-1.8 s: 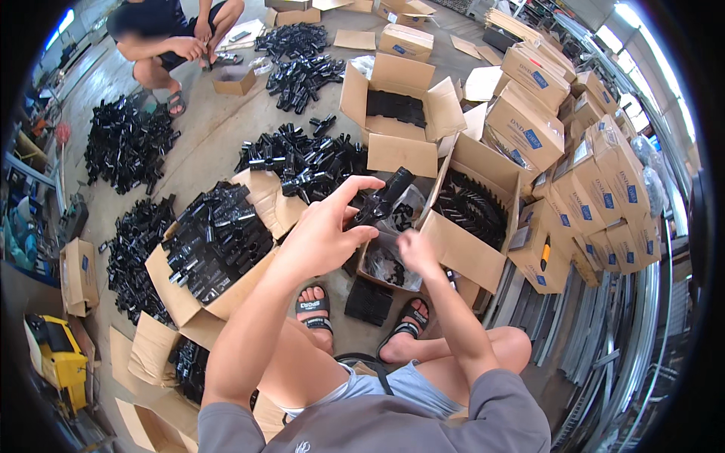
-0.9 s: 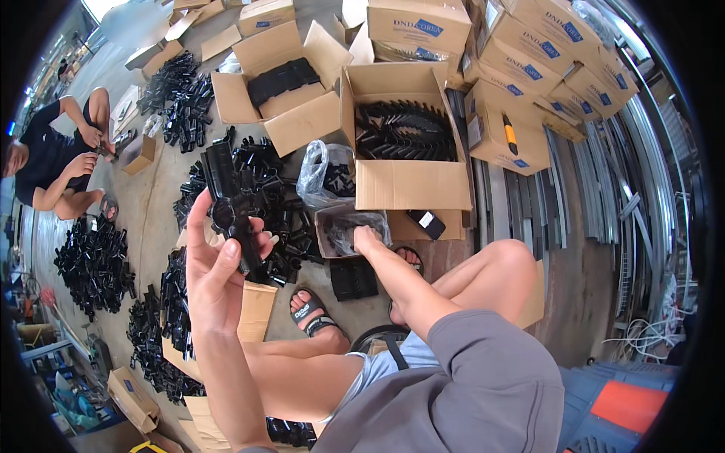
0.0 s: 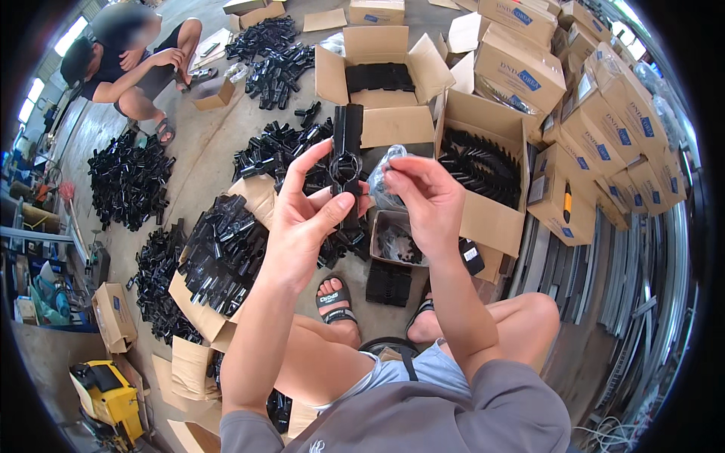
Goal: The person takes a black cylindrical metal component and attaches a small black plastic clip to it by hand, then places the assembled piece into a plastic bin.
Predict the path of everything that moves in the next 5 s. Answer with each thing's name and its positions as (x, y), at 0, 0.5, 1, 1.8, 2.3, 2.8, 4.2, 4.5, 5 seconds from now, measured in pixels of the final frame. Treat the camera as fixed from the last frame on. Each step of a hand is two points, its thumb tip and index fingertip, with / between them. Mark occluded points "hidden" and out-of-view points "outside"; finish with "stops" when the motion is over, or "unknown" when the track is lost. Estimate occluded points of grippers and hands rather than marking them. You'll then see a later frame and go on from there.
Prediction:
black metal pipe clamp: (346, 165) (339, 161) (335, 157) (342, 158) (343, 159) (355, 162) (362, 164) (363, 168) (222, 238)
small black nut: (386, 165) (357, 134) (357, 135) (363, 136) hidden hidden hidden hidden hidden
left hand: (353, 196)/(328, 147) (349, 200)/(319, 145) (345, 199)/(315, 141) (349, 199)/(323, 142) (350, 200)/(326, 143) (361, 208)/(338, 148) (366, 210)/(348, 150) (363, 212)/(343, 151) (203, 322)/(202, 188)
right hand: (389, 177)/(392, 158) (359, 142)/(363, 131) (357, 143)/(363, 128) (365, 135)/(365, 147) (364, 135)/(365, 141) (382, 127)/(376, 160) (385, 138)/(388, 156) (405, 131)/(389, 171) (383, 242)/(392, 249)

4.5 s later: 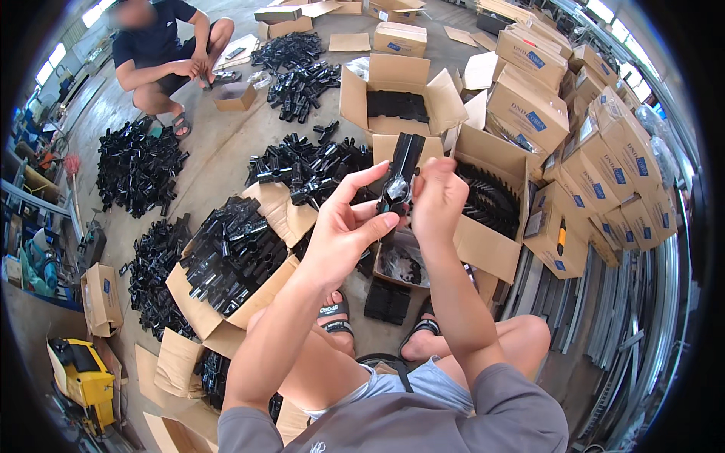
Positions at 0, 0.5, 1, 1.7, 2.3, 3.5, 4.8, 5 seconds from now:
black metal pipe clamp: (400, 181) (299, 210) (208, 386) (261, 416) hidden hidden hidden hidden
black metal pipe clamp: hidden hidden hidden hidden hidden (365, 304) (440, 212) (442, 218)
left hand: (397, 218)/(384, 165) (264, 286)/(276, 167) (215, 402)/(194, 390) (260, 431)/(251, 415) (214, 381)/(213, 378) (294, 287)/(286, 264) (429, 245)/(430, 215) (429, 247)/(439, 217)
right hand: (438, 155)/(417, 189) (390, 259)/(396, 268) (375, 306)/(384, 304) (366, 311)/(373, 309) (389, 315)/(391, 311) (363, 308)/(370, 307) (444, 223)/(433, 220) (449, 225)/(436, 215)

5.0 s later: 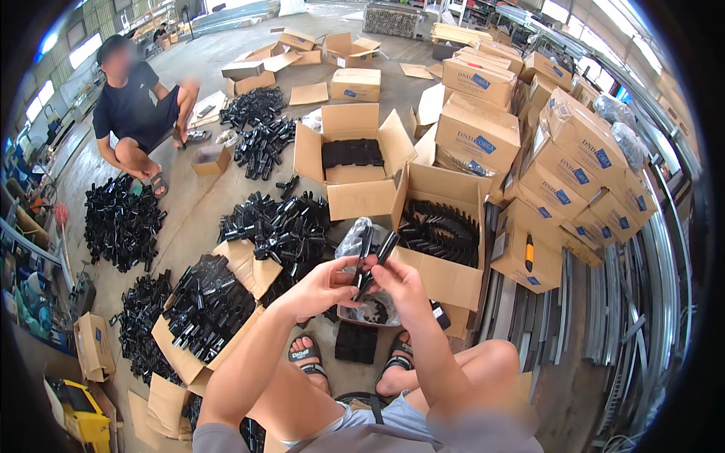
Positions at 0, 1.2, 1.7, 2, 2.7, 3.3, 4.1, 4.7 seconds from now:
black metal pipe clamp: (370, 262) (378, 264) (385, 273) (384, 275) (367, 275) (285, 246) (298, 251) (313, 255)
left hand: (359, 290)/(370, 260) (377, 298)/(379, 275) (378, 310)/(380, 286) (380, 310)/(382, 286) (369, 309)/(365, 295) (282, 271)/(274, 259) (291, 271)/(284, 257) (301, 281)/(295, 267)
right hand: (375, 267)/(366, 259) (382, 270)/(377, 256) (388, 269)/(390, 249) (390, 268)/(390, 252) (376, 265)/(372, 258) (370, 257)/(372, 257) (370, 250)/(374, 249) (322, 235)/(321, 232)

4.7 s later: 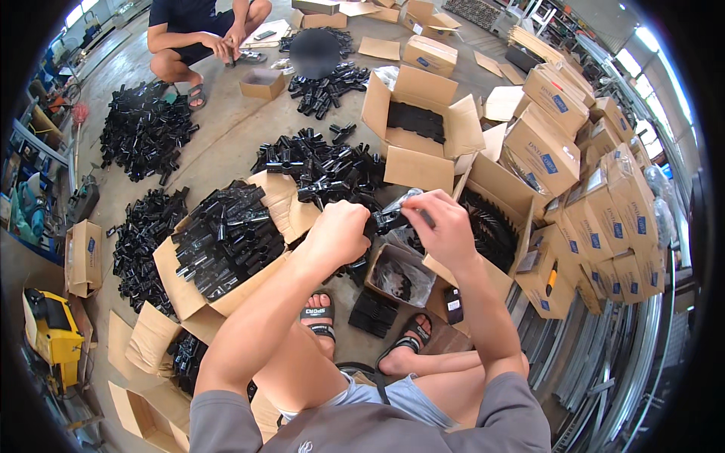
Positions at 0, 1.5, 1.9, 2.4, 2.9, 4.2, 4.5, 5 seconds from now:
black metal pipe clamp: (385, 219) (393, 228) (395, 230) (396, 208) (389, 182) (415, 182) stops
left hand: (364, 243)/(360, 225) (367, 241)/(368, 234) (370, 246)/(370, 233) (384, 236)/(395, 194) (388, 214)/(374, 165) (415, 221)/(399, 164) (414, 217)/(397, 160) (418, 221)/(404, 166)
right hand: (417, 203)/(417, 200) (412, 231)/(412, 226) (414, 232)/(412, 227) (457, 207)/(455, 216) (396, 293)/(400, 287) (440, 176)/(443, 163) (438, 175)/(440, 162) (444, 165)/(438, 173)

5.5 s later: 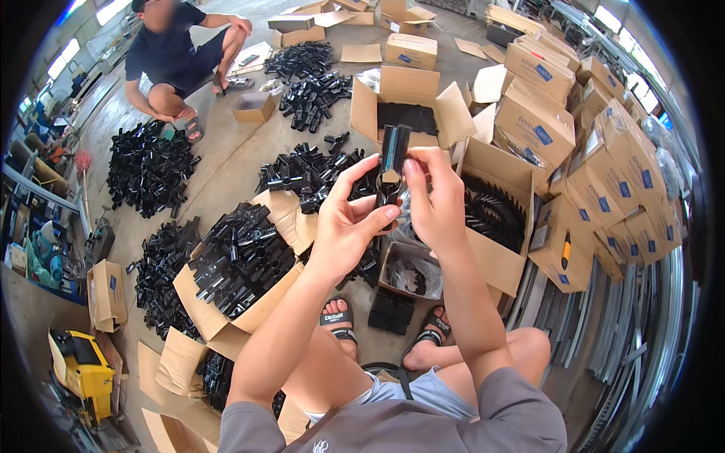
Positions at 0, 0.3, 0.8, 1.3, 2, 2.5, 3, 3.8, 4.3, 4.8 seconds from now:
black metal pipe clamp: (391, 173) (397, 176) (397, 180) (400, 186) (399, 194) (389, 194) (411, 221) (354, 213) stops
left hand: (397, 209)/(376, 160) (401, 215)/(381, 165) (401, 218)/(382, 169) (402, 223)/(385, 173) (379, 207)/(366, 171) (375, 213)/(388, 202) (402, 255)/(407, 230) (342, 241)/(333, 220) (336, 236)/(330, 218) (340, 234)/(334, 216)
right hand: (414, 161)/(411, 160) (413, 164)/(417, 170) (417, 163)/(416, 177) (419, 163)/(419, 182) (403, 203)/(415, 175) (393, 262)/(385, 235) (427, 202)/(419, 189) (420, 216)/(421, 215) (422, 233)/(423, 235) (420, 229)/(421, 227)

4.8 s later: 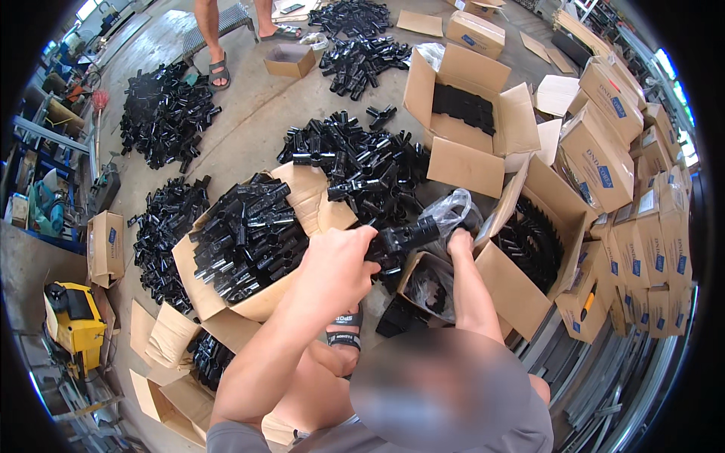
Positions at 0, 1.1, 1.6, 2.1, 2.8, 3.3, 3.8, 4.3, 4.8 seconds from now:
black metal pipe clamp: (399, 240) (412, 262) (420, 247) (439, 243) (450, 241) (468, 250) (467, 255) (473, 252) hidden
left hand: (376, 265)/(373, 240) (384, 285)/(389, 255) (396, 289)/(408, 230) (438, 294)/(421, 205) (447, 295)/(431, 204) (461, 301)/(450, 219) stops
right hand: (453, 236)/(454, 233) (435, 273)/(437, 265) (486, 250)/(488, 246) (431, 297)/(435, 290) (433, 279)/(434, 279) (506, 247)/(512, 231) (497, 251)/(505, 236) stops

